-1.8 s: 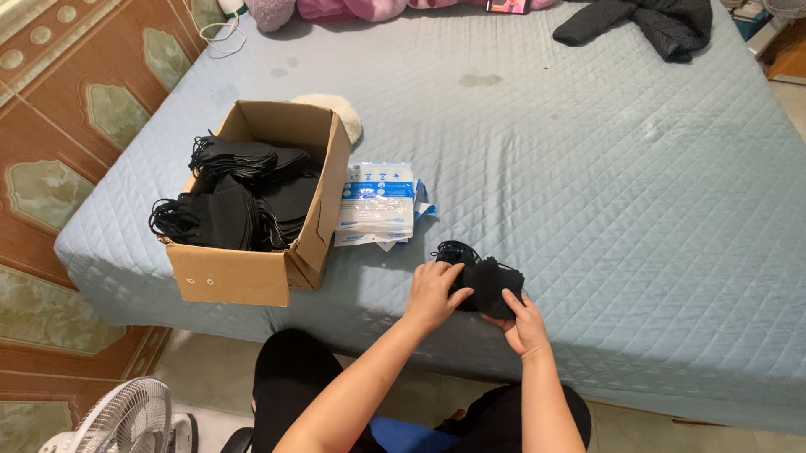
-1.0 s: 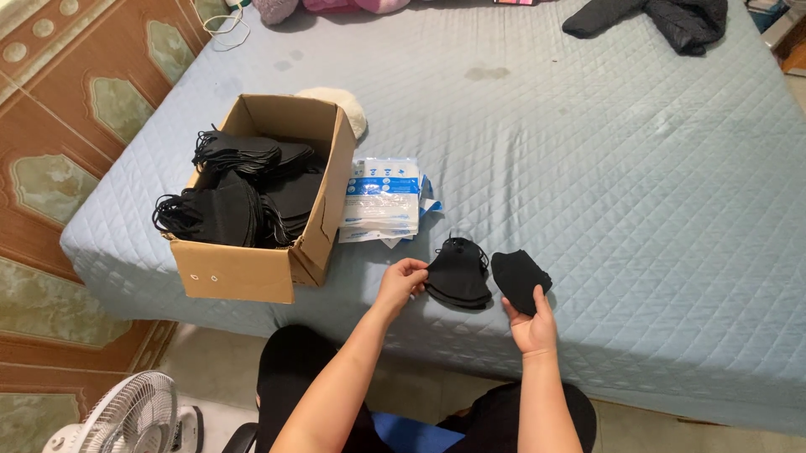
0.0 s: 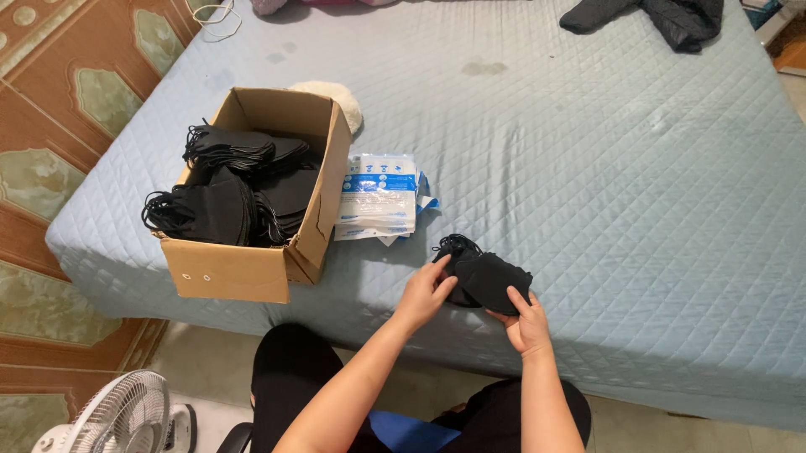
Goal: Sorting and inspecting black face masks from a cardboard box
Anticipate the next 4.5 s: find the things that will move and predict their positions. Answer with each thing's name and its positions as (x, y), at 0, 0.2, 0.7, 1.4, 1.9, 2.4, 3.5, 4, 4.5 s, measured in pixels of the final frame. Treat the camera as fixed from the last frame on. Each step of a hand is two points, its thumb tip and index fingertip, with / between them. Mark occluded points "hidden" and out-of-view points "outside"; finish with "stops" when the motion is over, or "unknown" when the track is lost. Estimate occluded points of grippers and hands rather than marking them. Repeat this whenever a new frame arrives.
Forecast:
small bunch of black masks: (496, 282) (495, 281) (493, 283) (512, 276) (501, 280) (489, 287) (511, 283) stops
left hand: (453, 279)/(450, 257) (461, 284)/(455, 262) (450, 278)/(450, 273) (425, 275)/(426, 262) (423, 275)/(425, 260) (454, 279)/(453, 265) (421, 273)/(422, 264) (419, 276)/(422, 266) (466, 296)/(461, 267)
right hand: (510, 286)/(512, 284) (505, 286)/(509, 285) (510, 282)/(510, 285) (530, 284)/(526, 281) (517, 284)/(515, 283) (504, 287)/(505, 288) (536, 284)/(522, 284) (531, 285)/(520, 281) (528, 287)/(521, 282)

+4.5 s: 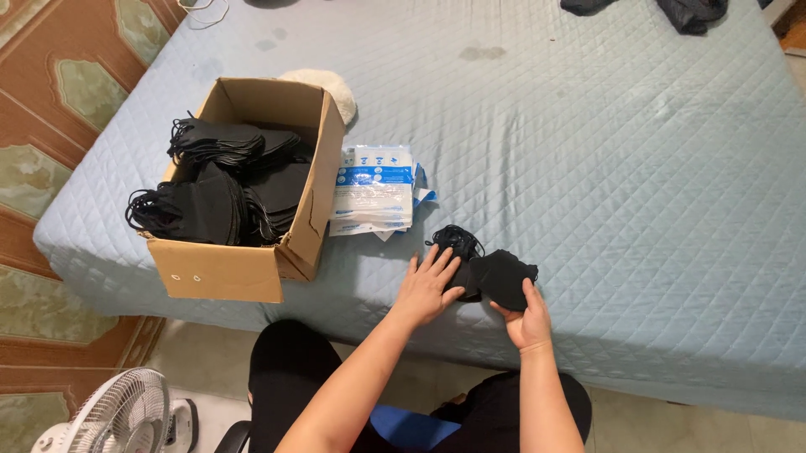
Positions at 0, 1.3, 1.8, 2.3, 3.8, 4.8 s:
small bunch of black masks: (505, 278) (498, 277) (496, 276) (489, 281) (494, 278) (510, 276)
left hand: (464, 288)/(458, 259) (335, 240)/(328, 221) (355, 261)/(347, 236) (463, 288)/(454, 266) (436, 268)/(437, 253) (422, 253)/(423, 247)
right hand: (527, 278)/(519, 273) (518, 277)/(511, 274) (514, 277)/(509, 277) (504, 280)/(505, 280) (510, 276)/(508, 277) (533, 274)/(518, 273)

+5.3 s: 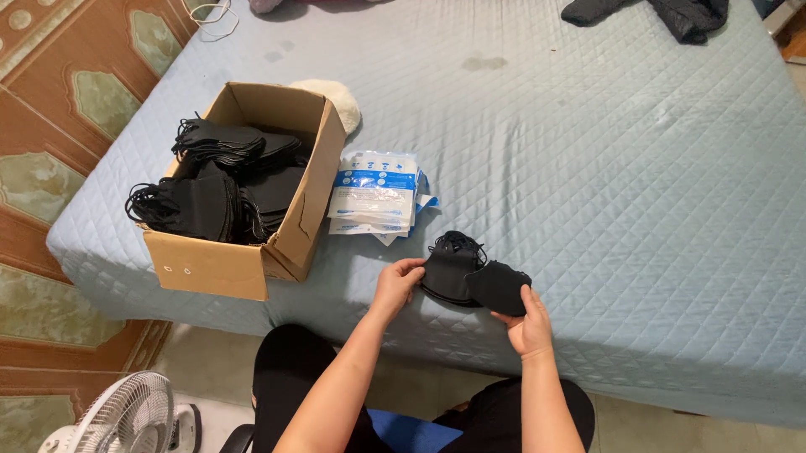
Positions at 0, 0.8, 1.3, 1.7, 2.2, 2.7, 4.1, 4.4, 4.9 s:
left hand: (423, 270)/(424, 262) (442, 280)/(442, 269) (452, 295)/(451, 286) (432, 273)/(434, 269) (420, 272)/(422, 264) (421, 276)/(426, 265) (463, 297)/(462, 282) (455, 282)/(457, 274) (427, 274)/(424, 262)
right hand: (525, 285)/(516, 282) (508, 287)/(508, 290) (504, 288)/(505, 290) (524, 283)/(511, 283) (537, 284)/(525, 281) (526, 285)/(516, 284) (512, 285)/(501, 285) (534, 284)/(508, 282) (481, 277)/(487, 277)

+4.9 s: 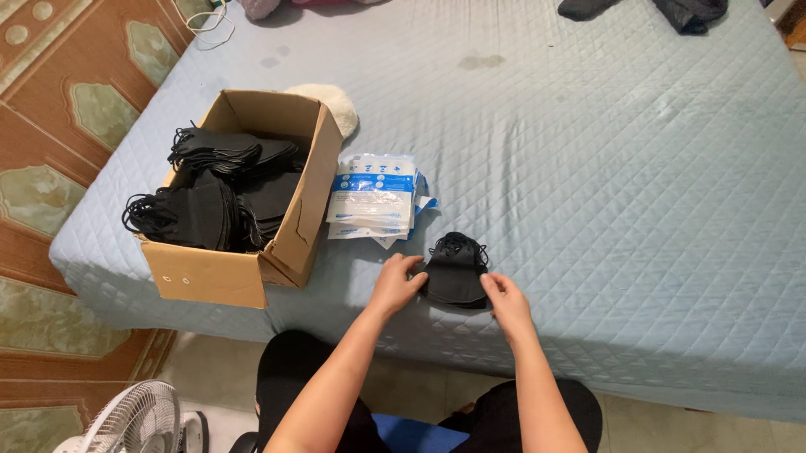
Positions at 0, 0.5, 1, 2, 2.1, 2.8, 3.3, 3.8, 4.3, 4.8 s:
thick stack of black masks: (455, 271) (447, 274) (439, 297) (387, 391) (379, 411) outside (342, 439) (319, 311) (310, 285) (301, 291)
left hand: (427, 276)/(423, 264) (441, 289)/(424, 251) (448, 300)/(436, 272) (422, 344)/(422, 328) (413, 342)/(410, 327) (406, 417)/(419, 373) (415, 373)/(415, 335) (377, 290)/(371, 274) (378, 284)/(368, 268) (377, 283)/(368, 268)
right hand: (482, 277)/(488, 277) (455, 295)/(475, 278) (452, 300)/(463, 268) (430, 366)/(421, 351) (425, 375)/(417, 362) (411, 413)/(407, 403) (417, 348)/(413, 325) (411, 286)/(413, 263) (388, 221)/(385, 201) (398, 198)/(400, 198)

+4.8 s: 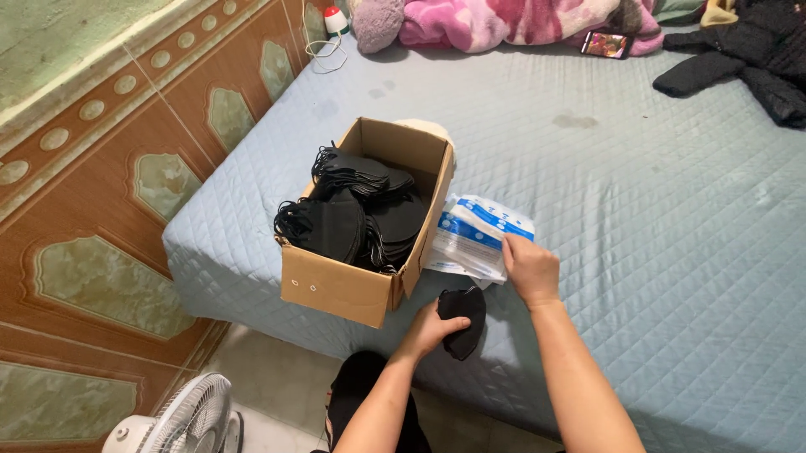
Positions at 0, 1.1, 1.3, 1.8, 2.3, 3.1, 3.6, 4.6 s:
thick stack of black masks: (462, 322) outside outside outside (488, 452) outside outside outside
blue and white plastic mask bag: (485, 226) (532, 433) (554, 448) (546, 448) outside (646, 450) outside outside
left hand: (474, 320)/(460, 303) outside outside outside/(509, 450) outside/(492, 439) outside outside outside
right hand: (506, 241)/(505, 241) outside outside outside outside outside outside outside

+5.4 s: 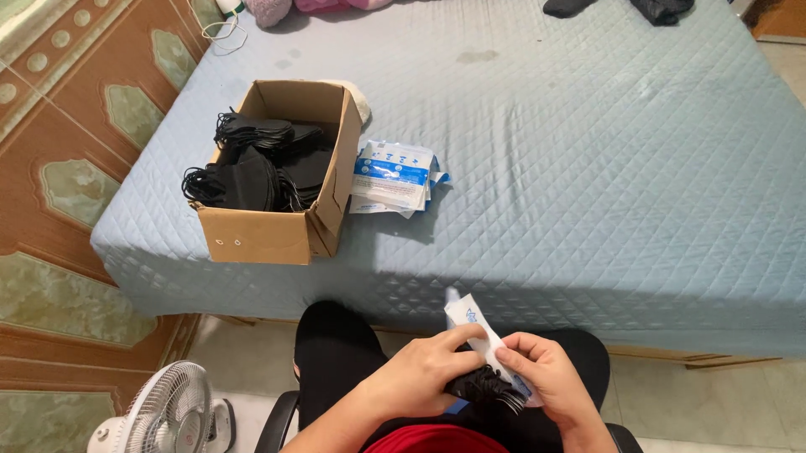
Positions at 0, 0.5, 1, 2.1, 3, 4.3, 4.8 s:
thick stack of black masks: (486, 388) (493, 412) (475, 383) (487, 344) (472, 350) (469, 344) hidden
blue and white plastic mask bag: (481, 340) (504, 350) (520, 311) (534, 310) (523, 321) (470, 347) (464, 333)
left hand: (456, 388)/(472, 371) (461, 389)/(487, 388) (473, 394)/(487, 346) (480, 359)/(489, 326) (474, 348)/(461, 362) (479, 361)/(485, 331) (461, 339)/(447, 313)
right hand: (499, 352)/(495, 354) (503, 385)/(497, 384) (528, 352)/(529, 346) (510, 346)/(526, 365) (481, 352)/(494, 372) (482, 342)/(493, 357) (457, 351)/(467, 362)

